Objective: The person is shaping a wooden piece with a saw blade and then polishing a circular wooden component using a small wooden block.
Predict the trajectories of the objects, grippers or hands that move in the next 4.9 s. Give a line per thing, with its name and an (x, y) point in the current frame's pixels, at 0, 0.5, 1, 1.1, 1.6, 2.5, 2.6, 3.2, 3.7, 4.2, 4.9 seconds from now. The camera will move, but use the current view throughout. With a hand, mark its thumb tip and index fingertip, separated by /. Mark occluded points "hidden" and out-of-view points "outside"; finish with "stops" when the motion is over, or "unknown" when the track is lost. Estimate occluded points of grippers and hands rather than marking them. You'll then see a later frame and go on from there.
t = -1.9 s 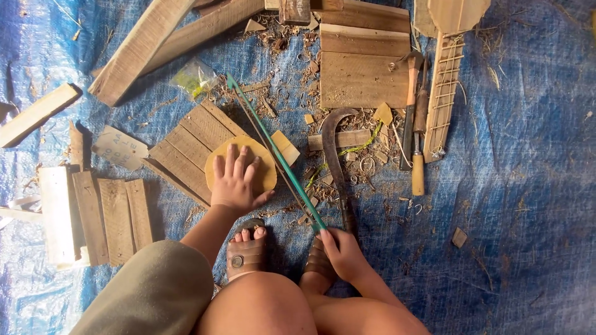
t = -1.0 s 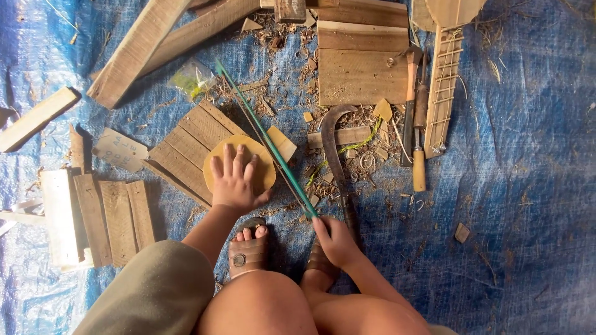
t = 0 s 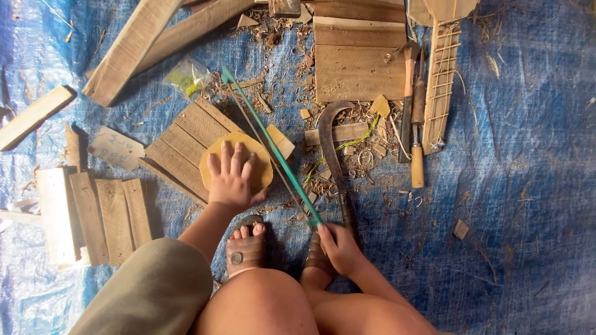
green hacksaw: (274, 150) (285, 160) (267, 130) (282, 166) (266, 151) (292, 159) (294, 160) (294, 164) (295, 164) (303, 147) (309, 144)
round wooden piece with a short neck: (243, 161) (243, 162) (244, 160) (240, 160) (236, 160) (254, 162) (256, 162) (253, 162) (256, 161) (272, 172) (257, 169)
left hand: (266, 189)/(251, 151) (265, 190)/(253, 153) (265, 191)/(252, 154) (265, 189)/(250, 151) (262, 187)/(244, 149) (281, 193)/(264, 154) (281, 199)/(268, 154) (269, 196)/(264, 159) (269, 195)/(270, 166) (266, 164)/(265, 160) (266, 166)/(235, 130)
right hand: (320, 228)/(318, 244) (339, 230)/(344, 254) (314, 205)/(317, 235) (331, 243)/(332, 261) (315, 220)/(321, 241) (337, 236)/(336, 257) (337, 238)/(334, 257) (332, 245)/(331, 262) (340, 259)/(332, 268) (359, 265)/(345, 268) (343, 244)/(336, 254)

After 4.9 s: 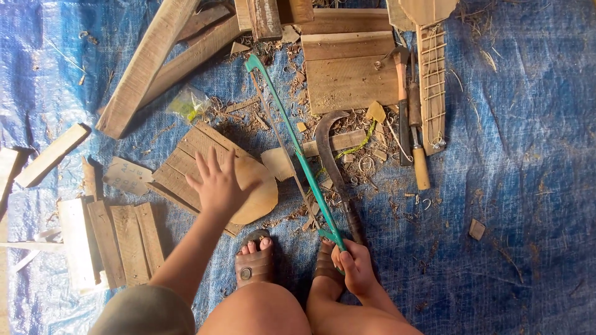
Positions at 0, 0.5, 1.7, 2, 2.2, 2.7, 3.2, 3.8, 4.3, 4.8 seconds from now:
green hacksaw: (300, 156) (273, 152) (269, 161) (298, 193) (307, 197) (271, 166) (266, 167) (253, 144) (308, 195) (258, 138)
left hand: (263, 181)/(232, 150) (272, 210)/(245, 162) (269, 212)/(243, 160) (271, 211)/(246, 160) (273, 212)/(248, 160) (270, 210)/(244, 162) (267, 207)/(240, 159) (268, 210)/(241, 160) stops
right hand: (340, 251)/(336, 263) (322, 227)/(321, 249) (306, 221)/(309, 240) (346, 265)/(344, 277) (360, 264)/(358, 280) (317, 227)/(323, 248) (314, 229)/(321, 252) (306, 201)/(314, 231) (362, 263)/(366, 282) (309, 198)/(316, 220)

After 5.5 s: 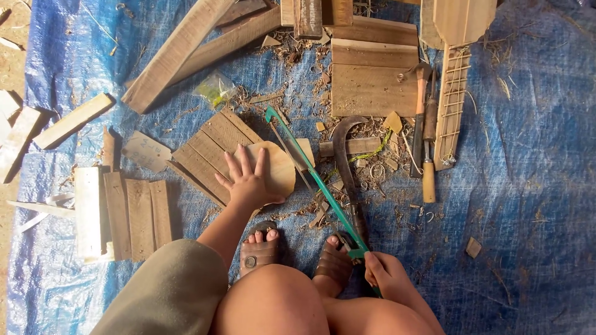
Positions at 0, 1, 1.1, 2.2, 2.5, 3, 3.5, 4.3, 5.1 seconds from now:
green hacksaw: (319, 183) (270, 128) (265, 127) (277, 130) (309, 173) (275, 128) (306, 169) (313, 180) (320, 188)
right hand: (368, 254)/(370, 276) (316, 190)/(326, 215) (316, 191)/(326, 214) (318, 197)/(323, 220) (358, 240)/(360, 267) (311, 195)/(317, 221) (354, 229)/(357, 263) (360, 249)/(361, 272) (371, 258)/(374, 281)

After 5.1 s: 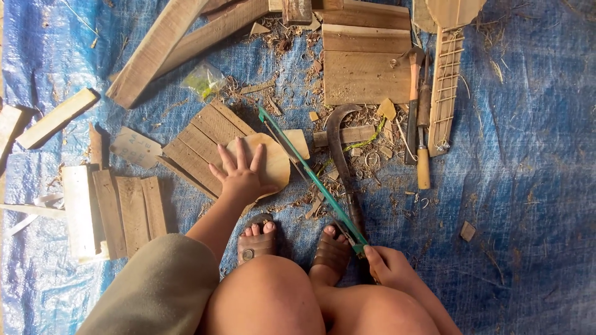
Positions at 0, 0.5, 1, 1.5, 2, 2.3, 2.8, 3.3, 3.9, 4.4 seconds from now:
green hacksaw: (315, 181) (276, 130) (306, 163) (301, 164) (285, 136) (284, 138) (298, 155) (290, 157) (266, 118) (315, 182)
right hand: (368, 249)/(370, 271) (320, 198)/(325, 228) (357, 224)/(366, 260) (348, 232)/(344, 250) (333, 198)/(337, 222) (330, 206)/(325, 222) (348, 216)/(353, 241) (340, 219)/(348, 250) (308, 175)/(317, 206) (370, 249)/(373, 272)

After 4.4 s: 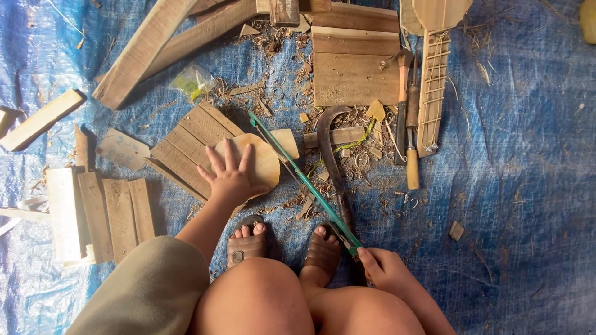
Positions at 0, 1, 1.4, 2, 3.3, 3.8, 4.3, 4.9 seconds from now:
green hacksaw: (306, 184) (304, 173) (255, 118) (309, 170) (272, 139) (310, 187) (254, 119) (289, 157)
left hand: (269, 190)/(250, 145) (267, 192)/(251, 146) (267, 190)/(246, 145) stops
right hand: (361, 251)/(365, 274) (359, 238)/(365, 264) (298, 177)/(308, 208) (372, 226)/(384, 260) (325, 202)/(330, 226) (366, 251)/(372, 276) (300, 184)/(306, 204) (339, 216)/(344, 242)

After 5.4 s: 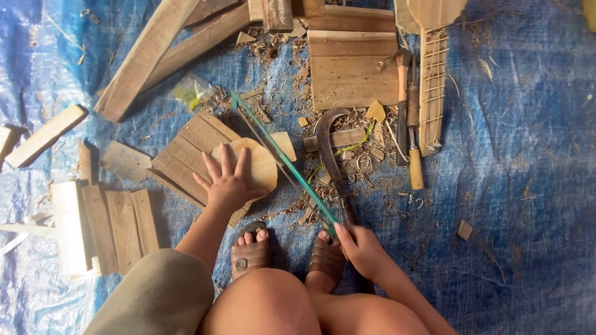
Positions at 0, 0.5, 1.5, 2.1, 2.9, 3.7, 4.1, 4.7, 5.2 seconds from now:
green hacksaw: (286, 163) (266, 144) (255, 128) (303, 179) (306, 190) (288, 170) (283, 156) (292, 175) (249, 129)
right hand: (338, 223)/(344, 259) (310, 200)/(324, 234) (297, 188)/(303, 213) (360, 240)/(368, 273) (362, 254)/(370, 290) (338, 239)/(335, 257) (335, 212)/(345, 243) (345, 242)/(348, 263) (296, 185)/(309, 216)

